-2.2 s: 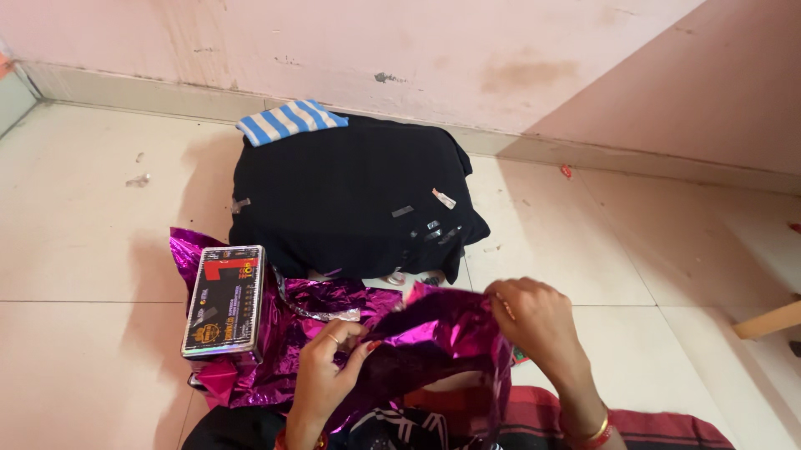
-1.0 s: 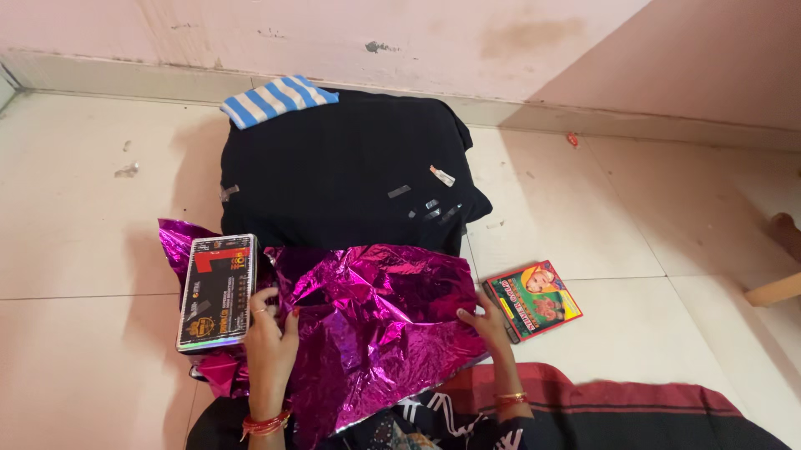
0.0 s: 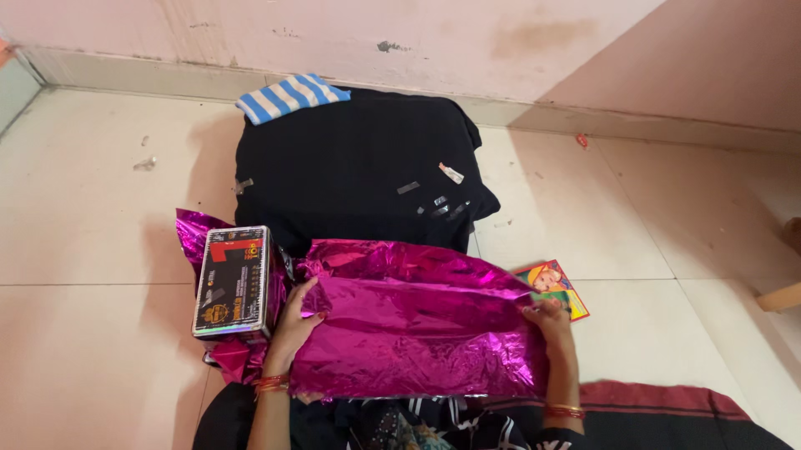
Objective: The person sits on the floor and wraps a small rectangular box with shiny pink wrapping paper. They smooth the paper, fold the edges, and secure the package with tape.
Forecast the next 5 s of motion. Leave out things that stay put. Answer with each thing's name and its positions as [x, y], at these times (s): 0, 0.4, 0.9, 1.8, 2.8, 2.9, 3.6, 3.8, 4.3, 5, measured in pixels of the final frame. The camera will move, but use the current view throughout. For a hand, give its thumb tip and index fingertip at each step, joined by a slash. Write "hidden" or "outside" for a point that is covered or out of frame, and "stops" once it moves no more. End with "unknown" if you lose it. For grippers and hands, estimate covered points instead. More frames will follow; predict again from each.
shiny pink wrapping paper sheet: [419, 323] [407, 328] [406, 337] [402, 332] [398, 336] [403, 337] [404, 327] [403, 326] [396, 327] [398, 331]
left hand: [326, 314]/[318, 276] [321, 332]/[311, 279] [356, 340]/[349, 294] [364, 330]/[365, 275] [360, 337]/[357, 274] [360, 339]/[354, 274] [357, 334]/[353, 270] [358, 334]/[354, 270] [359, 336]/[358, 274] [356, 327]/[330, 261]
right hand: [522, 308]/[524, 303] [501, 315]/[515, 299] [443, 320]/[451, 290] [426, 331]/[443, 301] [392, 287]/[401, 262] [410, 289]/[420, 264] [430, 269]/[432, 254] [437, 263]/[442, 256] [474, 253]/[490, 240] [413, 294]/[425, 267]

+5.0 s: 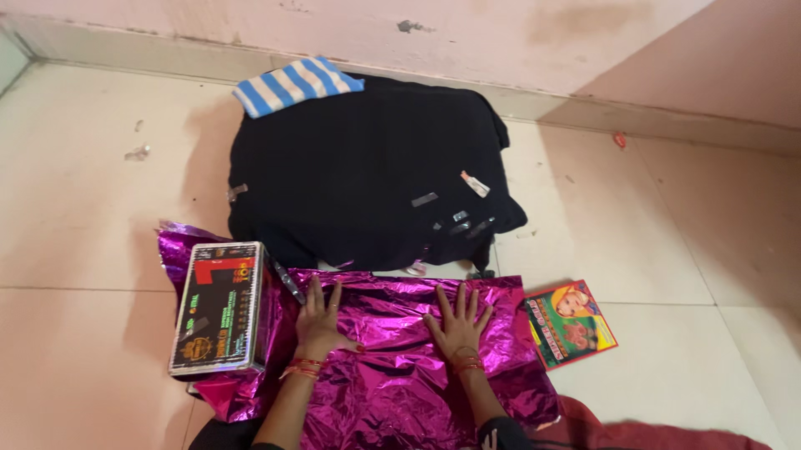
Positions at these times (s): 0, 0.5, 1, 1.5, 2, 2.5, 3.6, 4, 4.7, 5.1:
shiny pink wrapping paper sheet: [407, 359] [413, 360] [420, 360] [421, 368] [419, 365] [427, 359] [426, 363] [431, 359] [426, 352] [421, 352]
left hand: [361, 353]/[335, 277] [376, 363]/[384, 305] [379, 385]/[379, 302] [382, 365]/[377, 309] outside/[460, 413] [436, 446]/[471, 411] outside/[475, 427] outside/[474, 423] [417, 406]/[428, 359] [414, 404]/[427, 357]
right hand: [426, 316]/[441, 286] [425, 315]/[441, 285] [472, 306]/[490, 279] [519, 362]/[539, 342] [527, 369]/[552, 359] [550, 353]/[567, 330] [556, 407]/[573, 381] [454, 359]/[475, 327] [440, 360]/[460, 327] [554, 325]/[580, 327]

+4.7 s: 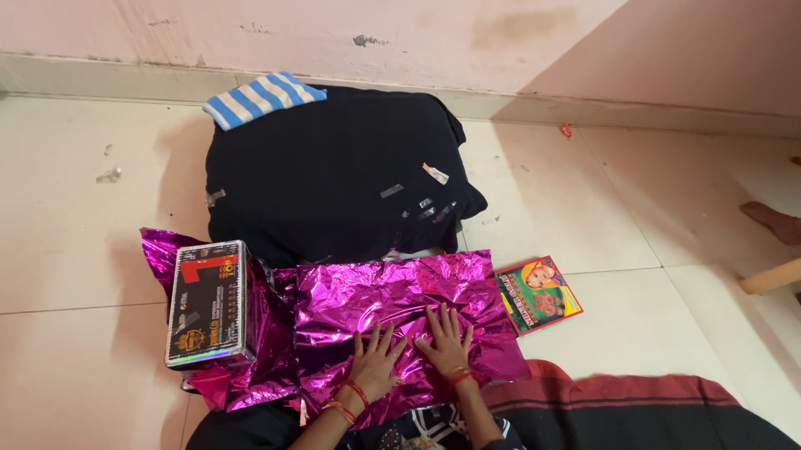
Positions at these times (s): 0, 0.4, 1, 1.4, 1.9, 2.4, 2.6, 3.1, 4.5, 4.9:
small red and green box with a woman's picture: [537, 295] [537, 295] [536, 297] [552, 304] [558, 304] [514, 287] [441, 317] [417, 329] [405, 327] [406, 327]
left hand: [400, 381]/[405, 337] [396, 380]/[404, 335] [396, 379]/[401, 336] [403, 382]/[409, 337] [401, 385]/[406, 341] [402, 370]/[403, 339] [376, 349]/[379, 332] [381, 351]/[376, 330] [348, 342]/[329, 324] [315, 348]/[291, 330]
right hand: [417, 338]/[432, 306] [515, 292]/[537, 292] [540, 308]/[558, 308] [517, 298]/[568, 290] [530, 297]/[587, 294] [511, 305]/[543, 262] [414, 335]/[453, 283] [409, 332]/[449, 301] [418, 327]/[424, 303] [420, 333]/[406, 311]

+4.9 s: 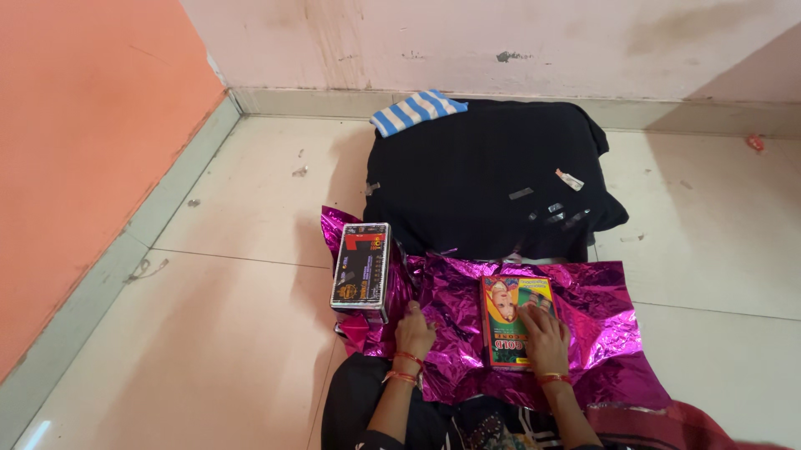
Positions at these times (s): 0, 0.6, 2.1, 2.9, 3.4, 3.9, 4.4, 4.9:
small red and green box with a woman's picture: [519, 321] [518, 322] [516, 320] [525, 323] [541, 327] [532, 328] [524, 323] [524, 323]
left hand: [432, 322]/[414, 303] [445, 318]/[426, 297] [466, 311]/[455, 283] [437, 317]/[422, 280] [432, 317]/[422, 286] [427, 322]/[434, 292] [460, 313]/[460, 270] [496, 317]/[506, 283]
right hand: [534, 332]/[521, 306] [530, 333]/[521, 307] [514, 328]/[516, 304] [488, 337]/[536, 301] [502, 342]/[553, 305] [499, 338]/[554, 303] [495, 340]/[541, 302] [495, 337]/[539, 301]

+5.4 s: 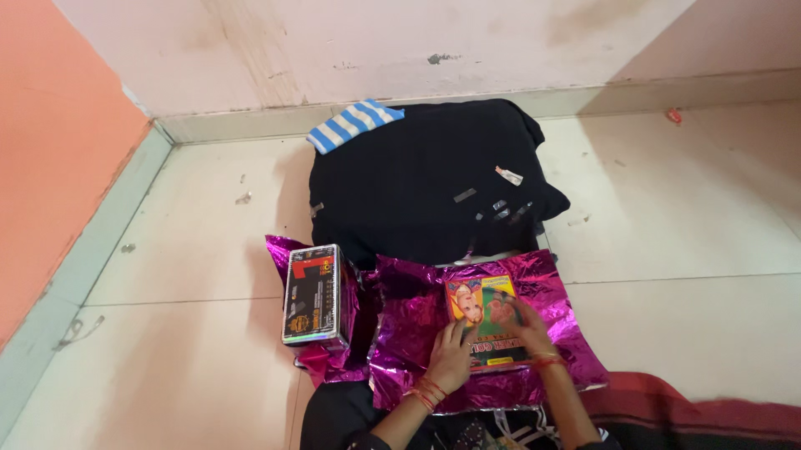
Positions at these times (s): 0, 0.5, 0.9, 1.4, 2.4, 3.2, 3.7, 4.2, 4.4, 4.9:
shiny pink wrapping paper sheet: [478, 331] [474, 339] [461, 341] [465, 343] [475, 341] [472, 341] [462, 343] [454, 345] stops
left hand: [472, 358]/[475, 327] [468, 363]/[483, 332] [473, 367]/[488, 336] [474, 370]/[489, 337] [495, 396]/[486, 331] [489, 411]/[500, 337] [489, 412]/[502, 337] [492, 406]/[499, 343] [485, 361]/[483, 336] [502, 297]/[513, 283]
right hand: [497, 319]/[503, 294] [562, 340]/[587, 333] [542, 355]/[542, 336] [563, 379]/[573, 356] [582, 372]/[600, 341] [559, 312]/[586, 295] [523, 322]/[523, 287] [495, 329]/[501, 288] [489, 330]/[500, 290] [480, 343]/[483, 320]

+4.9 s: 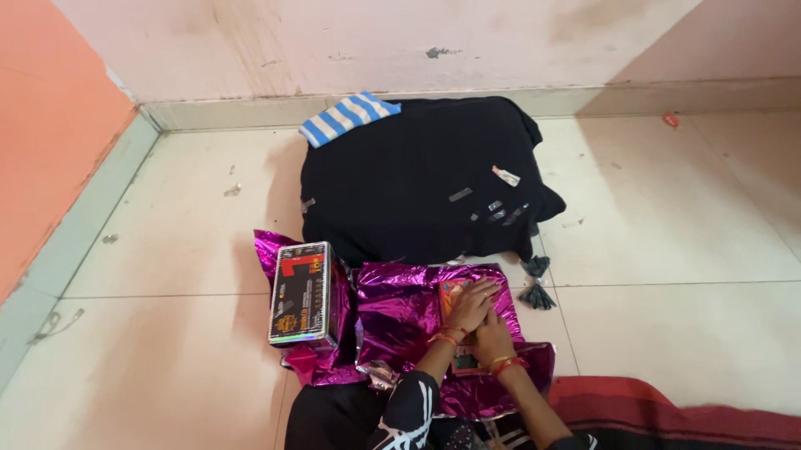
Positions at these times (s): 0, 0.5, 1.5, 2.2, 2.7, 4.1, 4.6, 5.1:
shiny pink wrapping paper sheet: [443, 340] [444, 339] [437, 340] [436, 341] [439, 339] [471, 350] [464, 348] [464, 346]
small red and green box with a woman's picture: [471, 325] [481, 327] [469, 330] [471, 325] [469, 324] [499, 343] [483, 327] [492, 327]
left hand: [494, 295]/[505, 281] [482, 302]/[499, 282] [472, 304]/[486, 278] [456, 314]/[443, 287] [454, 330]/[449, 304] [464, 308]/[455, 295] [465, 309]/[441, 288] [465, 312]/[448, 283]
right hand: [471, 340]/[474, 317] [534, 357]/[544, 312] [492, 390]/[482, 372] [468, 347]/[506, 307] [447, 348]/[492, 295] [503, 350]/[520, 312] [484, 357]/[493, 322] [523, 354]/[534, 329]

